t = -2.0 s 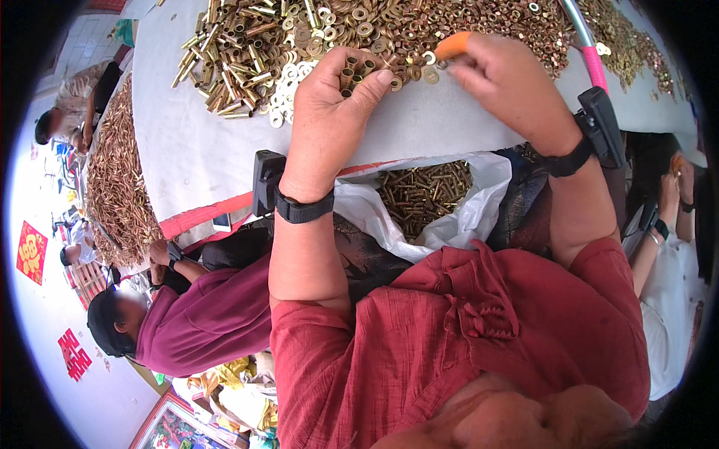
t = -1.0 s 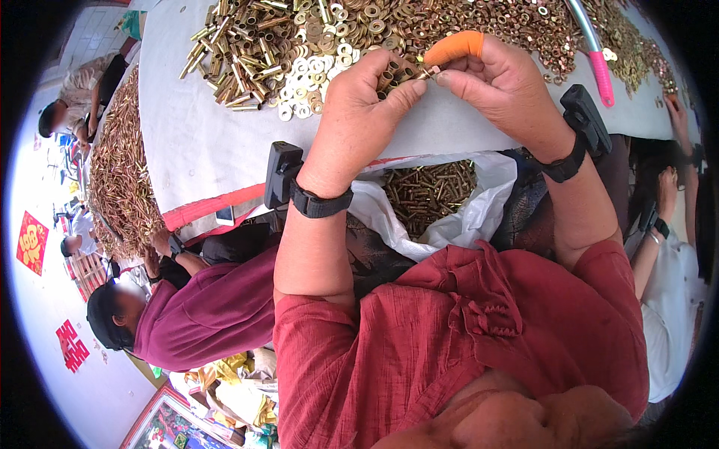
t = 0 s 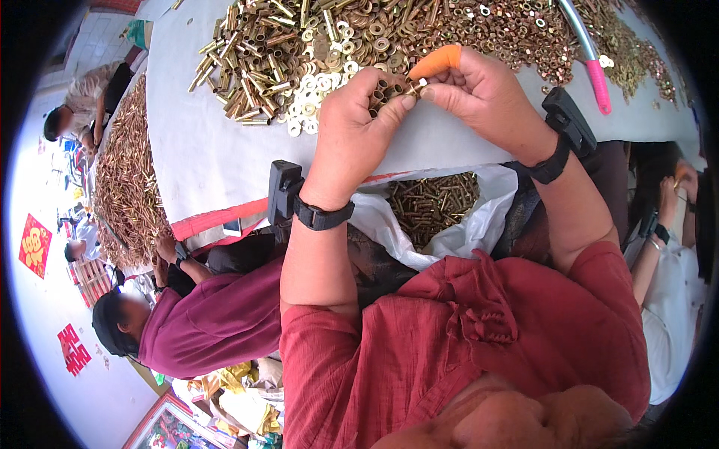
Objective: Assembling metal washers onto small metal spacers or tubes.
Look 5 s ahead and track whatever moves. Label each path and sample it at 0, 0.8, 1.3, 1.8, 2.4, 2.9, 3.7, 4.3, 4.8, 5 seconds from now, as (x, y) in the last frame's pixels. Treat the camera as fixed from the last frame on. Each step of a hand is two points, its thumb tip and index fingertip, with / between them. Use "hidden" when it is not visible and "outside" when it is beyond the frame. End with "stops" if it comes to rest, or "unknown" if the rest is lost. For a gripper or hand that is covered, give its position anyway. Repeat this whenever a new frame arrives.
bunch of brass sleeve tubes: (384, 94) (386, 90) (386, 99) (332, 71) (358, 83) (396, 123) (346, 78) (334, 66) (362, 73) (357, 82)
brass expansion bolt: (412, 91) (413, 89) (415, 96) hidden hidden (425, 155) hidden hidden hidden hidden
brass expansion bolt: hidden hidden hidden hidden hidden hidden hidden (406, 57) (401, 74) (388, 84)
left hand: (409, 102)/(399, 95) (409, 100)/(396, 90) (409, 106)/(399, 95) (365, 63)/(361, 64) (391, 77)/(385, 73) (420, 135)/(417, 124) (369, 78)/(372, 67) (334, 59)/(341, 59) (377, 65)/(383, 65) (356, 56)/(366, 63)
right hand: (428, 92)/(418, 75) (431, 88)/(421, 72) (428, 97)/(433, 82) (432, 102)/(408, 70) (409, 105)/(386, 53) (460, 27)/(439, 8) (463, 24)/(457, 12) (428, 57)/(419, 43) (410, 86)/(414, 91) (432, 74)/(438, 64)

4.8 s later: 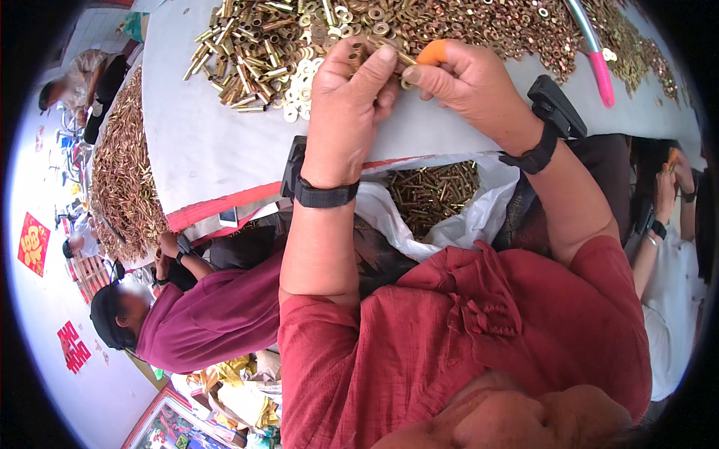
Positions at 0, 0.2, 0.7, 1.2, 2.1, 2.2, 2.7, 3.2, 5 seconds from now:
bunch of brass sleeve tubes: (362, 56) (356, 66) (356, 75) (344, 60) (386, 81) (379, 77) (380, 74) (400, 77) (401, 85)
brass expansion bolt: (402, 58) (389, 68) (374, 66) (372, 61) (418, 73) (413, 66) (412, 64) (424, 68) (427, 80)
left hand: (377, 49)/(384, 49) (356, 39)/(367, 46) (341, 46)/(354, 43) (344, 46)/(359, 38) (415, 82)/(413, 78) (411, 81)/(409, 76) (411, 78)/(406, 73) (421, 82)/(417, 73) (424, 95)/(416, 85)
right hand: (411, 70)/(415, 76) (434, 59)/(440, 49) (419, 74)/(421, 62) (392, 88)/(380, 86) (450, 63)/(439, 43) (476, 46)/(464, 24) (448, 72)/(450, 53) (440, 64)/(431, 49) (441, 86)/(440, 73)

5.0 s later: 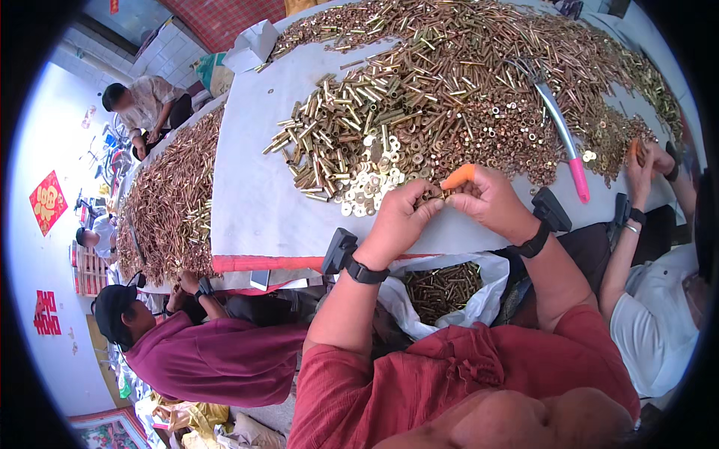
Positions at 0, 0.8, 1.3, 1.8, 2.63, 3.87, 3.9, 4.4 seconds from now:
bunch of brass sleeve tubes: (425, 198) (418, 190) (417, 190) (412, 188) (423, 194) (413, 186) (411, 185) (399, 176)
brass expansion bolt: (443, 195) (436, 186) (437, 185) (435, 180) (441, 191) hidden hidden hidden
left hand: (439, 206)/(435, 198) (433, 197)/(430, 191) (437, 195)/(434, 189) (433, 192)/(429, 186) (439, 198)/(436, 193) (429, 187)/(427, 182) (428, 187)/(427, 183) (420, 177)/(420, 174)
right hand: (451, 200)/(451, 191) (447, 187)/(446, 178) (447, 185)/(440, 176) (448, 183)/(443, 169) (454, 192)/(447, 180) (460, 168)/(446, 174) (461, 169)/(446, 175) (450, 180)/(437, 177)

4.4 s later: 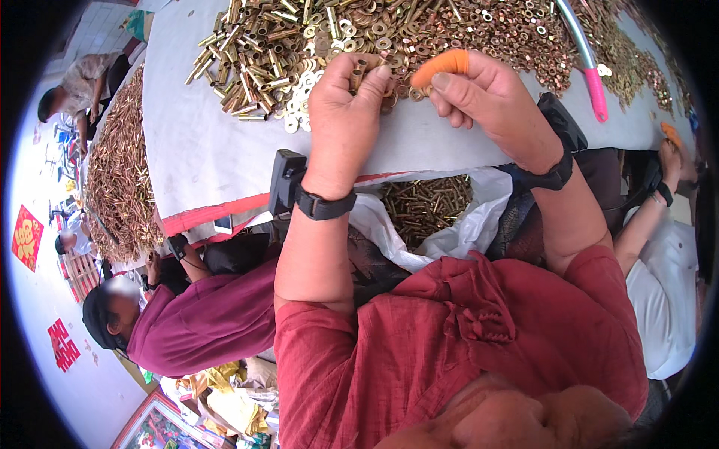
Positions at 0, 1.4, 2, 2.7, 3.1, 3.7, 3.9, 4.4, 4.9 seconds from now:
bunch of brass sleeve tubes: (359, 74) (326, 79) (327, 74) (338, 71) (383, 84) (393, 91) (393, 86) (352, 74) (358, 77)
brass expansion bolt: hidden (386, 85) (390, 74) (357, 77) (412, 72) (422, 82) (421, 78) (384, 58) (388, 63)
left hand: (391, 72)/(390, 69) (325, 53)/(322, 36) (334, 59)/(329, 44) (343, 60)/(358, 59) (413, 86)/(405, 81) (421, 97)/(411, 85) (420, 92)/(414, 82) (383, 71)/(383, 67) (386, 74)/(387, 72)
right hand: (440, 75)/(418, 72) (418, 94)/(401, 74) (421, 84)/(409, 66) (453, 110)/(449, 93) (452, 81)/(454, 71) (445, 62)/(423, 60) (436, 68)/(420, 59) (472, 67)/(464, 50) (453, 76)/(450, 59)

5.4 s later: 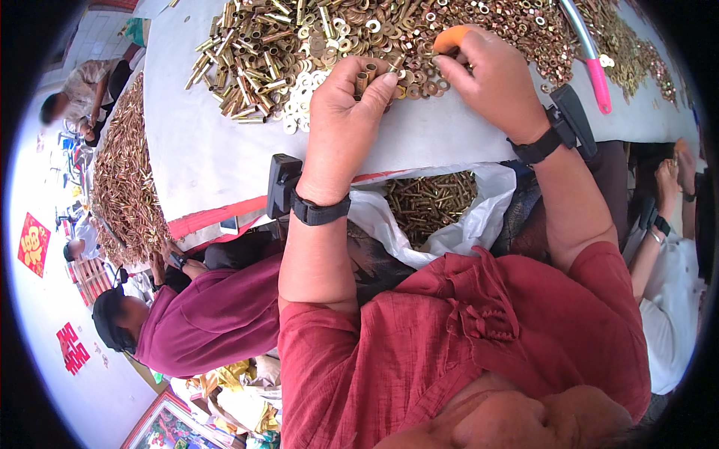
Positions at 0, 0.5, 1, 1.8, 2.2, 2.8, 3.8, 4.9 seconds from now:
bunch of brass sleeve tubes: (365, 79) (361, 77) (369, 81) (398, 94) (390, 88) (392, 93) (420, 80) (380, 82)
brass expansion bolt: (395, 64) (390, 66) (398, 67) (423, 92) (422, 81) (424, 88) (445, 77) hidden
left hand: (389, 76)/(390, 74) (387, 78)/(384, 75) (392, 82)/(390, 78) (418, 100)/(410, 93) (413, 94)/(408, 85) (416, 98)/(412, 93) (433, 96)/(423, 82) (407, 72)/(405, 69)
right hand: (444, 60)/(446, 46) (444, 64)/(439, 43) (442, 75)/(432, 54) (427, 86)/(434, 72) (432, 71)/(420, 67) (440, 87)/(427, 75) (449, 74)/(442, 50) (443, 81)/(413, 61)

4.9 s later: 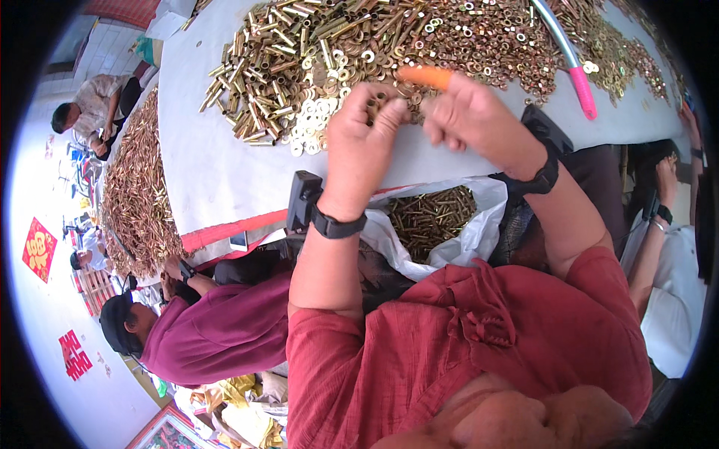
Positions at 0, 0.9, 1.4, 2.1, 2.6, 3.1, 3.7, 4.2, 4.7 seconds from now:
bunch of brass sleeve tubes: (376, 107) (380, 102) (377, 105) (363, 91) (360, 96) (395, 114) (387, 102) (348, 95) (363, 99)
brass expansion bolt: hidden (407, 41) (428, 66) (395, 97) (379, 87) (416, 104) (412, 95) (372, 82) (385, 89)
flat brass washer: hidden hidden hidden hidden (425, 123) (432, 109) (416, 96) hidden hidden
left hand: (400, 97)/(398, 95) (395, 109)/(393, 90) (400, 103)/(400, 93) (379, 89)/(391, 83) (374, 89)/(387, 81) (418, 117)/(417, 109) (410, 105)/(413, 104) (371, 90)/(374, 85) (384, 97)/(386, 95)
right hand: (429, 104)/(405, 87) (423, 49)/(421, 40) (436, 68)/(424, 34) (407, 113)/(408, 106) (428, 129)/(431, 111) (439, 93)/(431, 85) (427, 90)/(423, 77) (419, 119)/(414, 100) (426, 101)/(422, 81)

